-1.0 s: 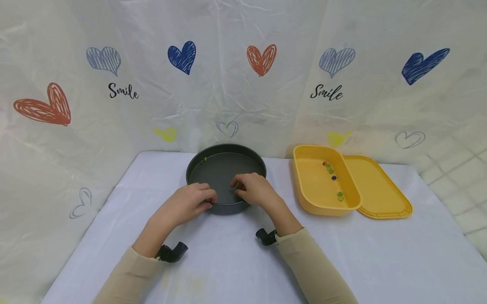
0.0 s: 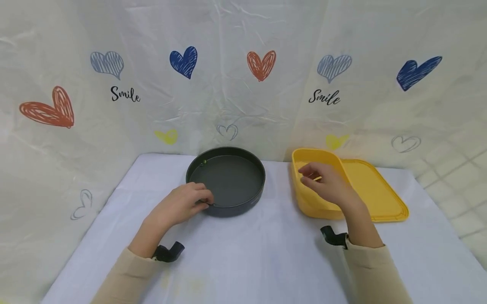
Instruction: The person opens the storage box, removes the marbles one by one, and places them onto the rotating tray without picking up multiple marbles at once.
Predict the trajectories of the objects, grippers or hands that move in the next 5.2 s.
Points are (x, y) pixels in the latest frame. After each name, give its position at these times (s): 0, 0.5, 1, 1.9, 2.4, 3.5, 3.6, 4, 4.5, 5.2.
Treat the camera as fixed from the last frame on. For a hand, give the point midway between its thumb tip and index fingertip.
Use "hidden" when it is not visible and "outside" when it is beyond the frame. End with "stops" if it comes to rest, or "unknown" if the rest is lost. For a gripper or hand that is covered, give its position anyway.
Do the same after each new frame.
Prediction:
green glass marble: hidden hidden hidden hidden hidden hidden hidden (301, 177) (287, 176) (264, 175)
right hand: (306, 178) (326, 191) (326, 197) (327, 198) (328, 199) (318, 172) (317, 172) (308, 173) (291, 170) (270, 170)

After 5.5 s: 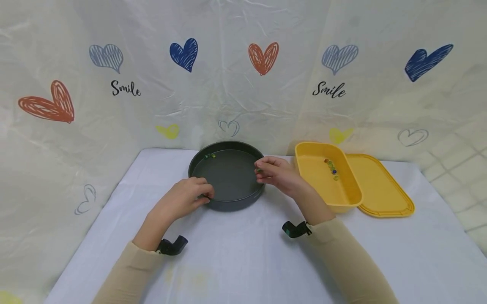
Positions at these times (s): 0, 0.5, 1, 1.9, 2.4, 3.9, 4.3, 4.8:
green glass marble: (257, 171) (246, 172) (237, 183) (234, 192) (233, 192) (206, 158) stops
right hand: (262, 166) (247, 170) (238, 182) (238, 192) (238, 191) (320, 169) (327, 173) (326, 181)

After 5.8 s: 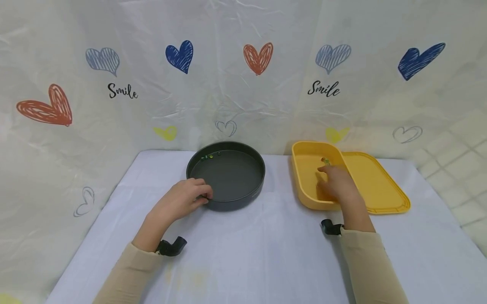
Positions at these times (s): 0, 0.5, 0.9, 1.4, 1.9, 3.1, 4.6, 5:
green glass marble: hidden hidden hidden hidden (290, 175) (249, 153) (236, 175) (228, 178)
right hand: (326, 176) (327, 185) (319, 179) (308, 167) (296, 166) (256, 147) (238, 169) (233, 176)

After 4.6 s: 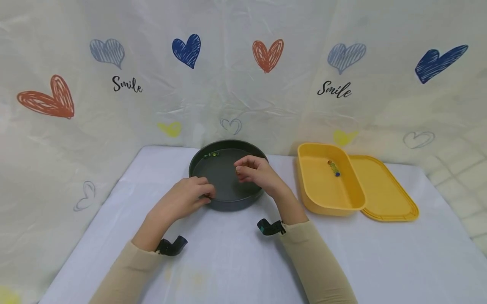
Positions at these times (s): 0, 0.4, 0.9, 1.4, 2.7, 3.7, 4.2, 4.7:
green glass marble: (240, 176) (232, 179) (229, 184) (229, 188) (203, 157) stops
right hand: (242, 169) (237, 177) (235, 183) (235, 186) (294, 154) (329, 180) (331, 182) (334, 180)

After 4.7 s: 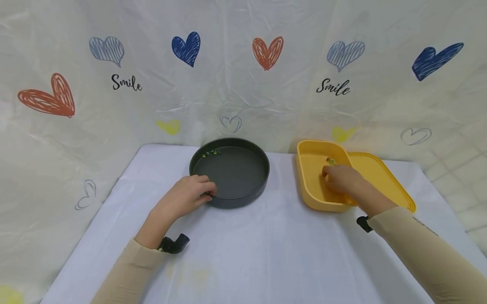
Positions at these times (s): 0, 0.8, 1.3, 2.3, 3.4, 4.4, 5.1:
dark blue marble: hidden hidden hidden (286, 172) (241, 175) (229, 179) (225, 185)
right hand: (333, 177) (334, 179) (322, 175) (287, 165) (248, 171) (233, 174) (231, 184)

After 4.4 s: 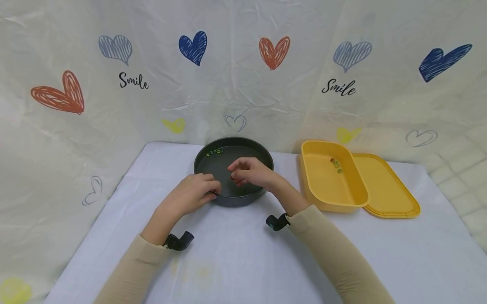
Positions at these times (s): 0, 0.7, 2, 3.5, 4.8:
dark blue marble: (234, 177) (230, 184) hidden (208, 157) (208, 157)
right hand: (237, 173) (236, 183) (238, 178) (323, 165) (335, 177)

